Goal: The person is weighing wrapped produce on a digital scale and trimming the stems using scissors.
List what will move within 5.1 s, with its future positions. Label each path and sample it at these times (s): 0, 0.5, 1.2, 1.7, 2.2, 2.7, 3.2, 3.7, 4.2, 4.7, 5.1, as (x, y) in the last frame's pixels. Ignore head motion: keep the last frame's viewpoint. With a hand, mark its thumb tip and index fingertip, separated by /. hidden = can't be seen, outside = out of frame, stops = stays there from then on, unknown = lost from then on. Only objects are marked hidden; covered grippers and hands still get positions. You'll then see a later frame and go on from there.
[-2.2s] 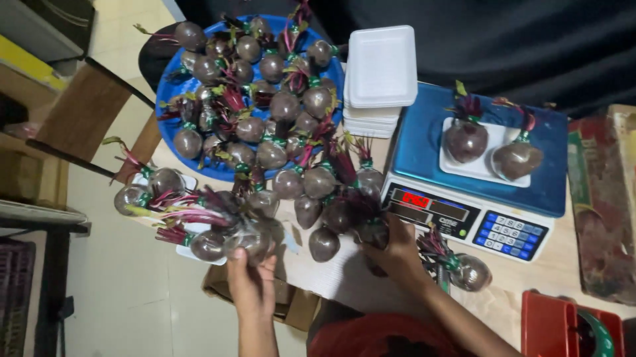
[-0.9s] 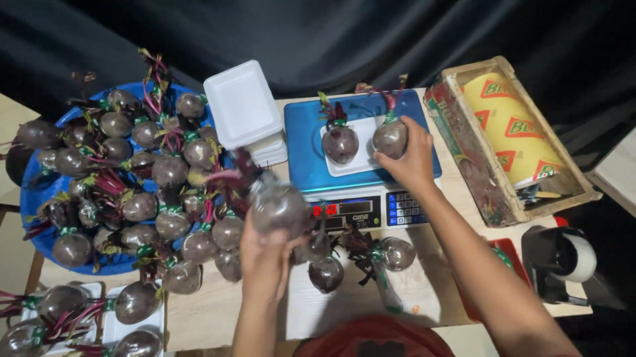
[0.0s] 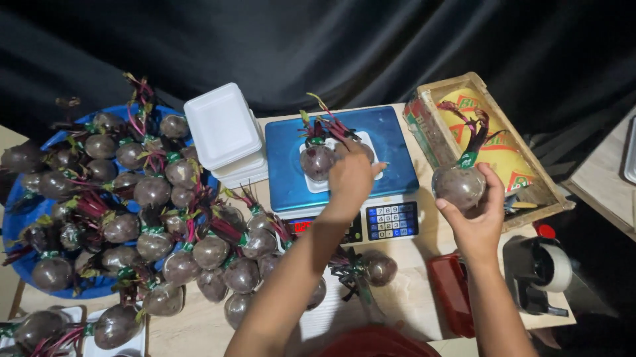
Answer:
wrapped beet with long stems and loose green tape: (356, 152) (357, 159) (357, 159) (357, 159) (357, 159) (357, 159) (373, 145) (425, 144) (459, 172) (430, 167) (393, 180)
large wrapped beet with curved stems: (460, 186) (437, 199) (298, 278) (170, 287) (125, 231) stops
left hand: (384, 167)/(349, 146) (366, 305)/(367, 291) (306, 318)/(271, 276) (176, 288)/(155, 275) (148, 227)/(95, 229) (155, 243)/(96, 240) (201, 259)/(162, 248) (362, 205)/(362, 205) (365, 160)/(364, 160) (349, 272)/(357, 273) (350, 293)/(356, 290)
right hand: (437, 202)/(486, 167) (421, 219)/(459, 177) (301, 307)/(313, 240) (238, 324)/(234, 276) (293, 271)/(292, 248) (353, 179)/(376, 145) (359, 159)/(383, 134) (428, 147)/(433, 129) (463, 181)/(466, 161) (435, 176)/(433, 158) (406, 182)/(389, 170)

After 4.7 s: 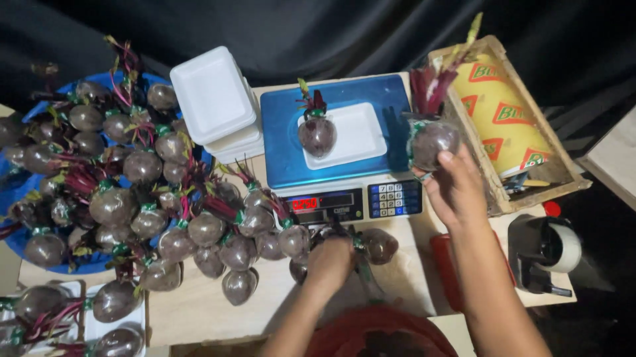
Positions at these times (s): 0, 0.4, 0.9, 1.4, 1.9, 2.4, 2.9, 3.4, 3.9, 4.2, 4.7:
wrapped beet with long stems and loose green tape: (435, 145) (393, 158) (347, 201) (263, 237) (156, 231) (166, 229) (171, 226) stops
wrapped beet with short dark stems: (379, 246) (379, 246) (379, 246) (379, 246) (376, 250) (383, 254) (381, 168) (367, 129) (370, 126) (363, 129) (356, 137)
small wrapped beet: (294, 241) (294, 241) (294, 241) (294, 241) (294, 241) (294, 241) (294, 241) (293, 249) (271, 290) stops
left hand: (345, 253)/(353, 254) (345, 275)/(351, 272) (347, 245)/(330, 220) (262, 245)/(250, 246) (178, 230)/(137, 236) (193, 233)/(136, 231) (265, 240)/(253, 227) (315, 264)/(304, 250) (289, 295)/(280, 279) (284, 301)/(282, 284) (282, 298)/(281, 287)
right hand: (440, 155)/(439, 134) (408, 161)/(389, 147) (352, 218)/(354, 181) (339, 264)/(332, 224) (373, 272)/(372, 231) (371, 277)/(380, 231) (362, 180)/(390, 148) (352, 136)/(375, 118) (353, 131)/(375, 115) (344, 130)/(374, 117) (339, 134)/(374, 120)

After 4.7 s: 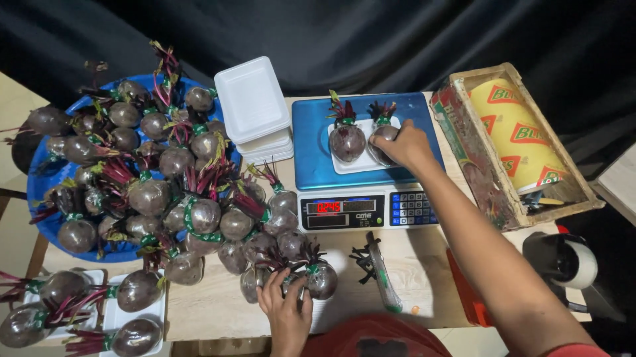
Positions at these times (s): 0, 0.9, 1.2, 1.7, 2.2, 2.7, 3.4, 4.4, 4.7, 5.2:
wrapped beet with a tall green leaf: (347, 143) (347, 143) (347, 143) (347, 143) (347, 143) (347, 143) (347, 143) (348, 141) (343, 158) (367, 208)
green and clear utility knife: (383, 275) (383, 275) (383, 275) (388, 266) (419, 281) (420, 269) (434, 265) (430, 255) (417, 258) (436, 274)
left hand: (306, 293)/(306, 281) (300, 304)/(295, 299) (306, 313)/(299, 307) (346, 318)/(344, 318) (387, 294)/(376, 277) (404, 301)/(412, 283) (384, 285)/(384, 271) (365, 145)/(331, 128) (334, 163)/(339, 143) (351, 220)/(348, 187)
right hand: (371, 138)/(402, 127) (451, 197)/(444, 204) (427, 231)/(417, 230) (376, 277)/(381, 248) (407, 275)/(399, 265) (409, 268)/(406, 256) (415, 232)/(418, 214) (389, 179)/(413, 144) (412, 266)/(416, 242) (429, 272)/(423, 249)

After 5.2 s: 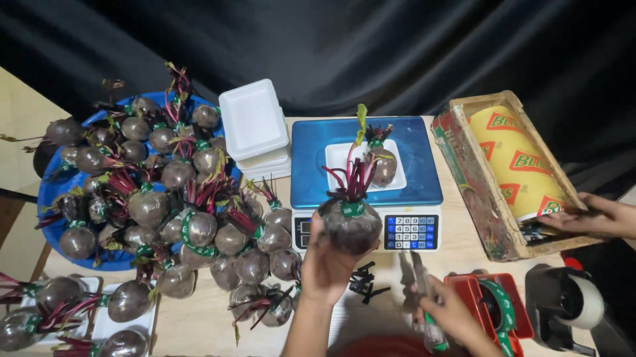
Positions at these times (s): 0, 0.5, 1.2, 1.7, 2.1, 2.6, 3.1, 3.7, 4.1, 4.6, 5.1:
wrapped beet with a tall green leaf: (350, 227) (360, 235) (362, 252) (358, 260) (347, 263) (338, 262) (345, 234) (338, 237) (333, 236) (331, 238) (330, 241)
green and clear utility knife: (425, 300) (453, 300) (436, 287) (441, 303) (428, 311) (411, 293) (423, 306) (410, 307) (399, 302) (398, 290) (398, 279)
left hand: (330, 238)/(331, 205) (354, 254)/(356, 220) (378, 272)/(347, 224) (378, 278)/(345, 231) (359, 284)/(333, 239) (349, 278)/(321, 236) (365, 254)/(326, 211) (365, 254)/(318, 216) (355, 252)/(307, 212) (348, 251)/(310, 214) (329, 250)/(309, 220)
right hand: (419, 298)/(415, 274) (455, 298)/(431, 282) (412, 277)/(398, 227) (408, 258)/(388, 219) (394, 273)/(370, 229) (385, 265)/(363, 224) (388, 246)/(364, 201) (379, 241)/(354, 204) (368, 241)/(346, 207) (359, 237)/(346, 209) (393, 230)/(382, 201)

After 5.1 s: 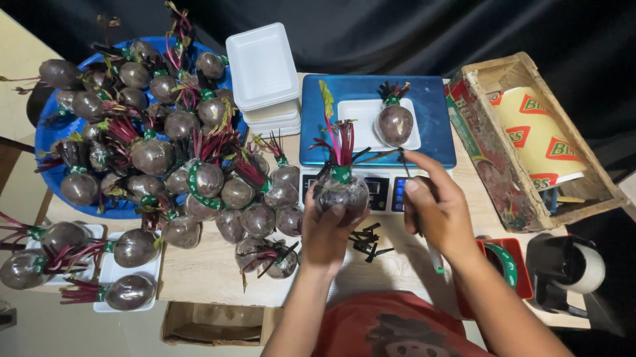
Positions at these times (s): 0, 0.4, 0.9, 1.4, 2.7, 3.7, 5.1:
wrapped beet with a tall green leaf: (342, 197) (343, 199) (342, 200) (341, 198) (337, 227) (355, 192) (334, 143)
green and clear utility knife: (423, 226) (417, 256) (414, 260) (414, 241) (430, 288) (401, 179) (433, 233)
left hand: (342, 205)/(322, 175) (363, 219)/(323, 176) (366, 219)/(322, 175) (357, 215)/(319, 178) (306, 221)/(328, 203) (329, 161)/(363, 171) (301, 122)/(339, 129)
right hand: (414, 184)/(404, 154) (393, 212)/(369, 173) (389, 209)/(367, 174) (388, 196)/(377, 165) (406, 253)/(384, 219) (396, 185)/(370, 150) (409, 184)/(396, 159)

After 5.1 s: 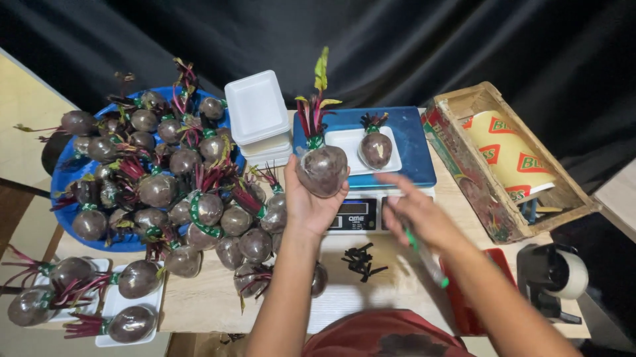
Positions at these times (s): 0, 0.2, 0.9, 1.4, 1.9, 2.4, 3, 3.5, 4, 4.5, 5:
wrapped beet with a tall green leaf: (323, 170) (337, 168) (345, 176) (346, 176) (343, 177) (345, 180) (342, 181) (333, 183) (314, 181) (334, 188) (347, 205)
green and clear utility knife: (417, 245) (421, 207) (412, 201) (413, 201) (414, 203) (413, 206) (418, 215) (423, 218) (409, 298) (413, 308) (392, 211)
left hand: (292, 153)/(326, 157) (304, 144)/(340, 151) (322, 150)/(342, 154) (323, 151)/(341, 154) (317, 149)/(341, 158) (322, 152)/(343, 158) (318, 154)/(344, 163) (303, 159)/(343, 166) (278, 166)/(322, 168) (305, 167)/(346, 176) (322, 173)/(356, 187)
right hand: (391, 201)/(379, 180) (394, 167)/(369, 144) (382, 161)/(359, 135) (385, 156)/(363, 128) (385, 161)/(366, 140) (377, 165)/(356, 140) (370, 167)/(353, 142) (389, 161)/(375, 133) (364, 260)/(360, 251) (370, 270)/(365, 261) (387, 206)/(372, 171)

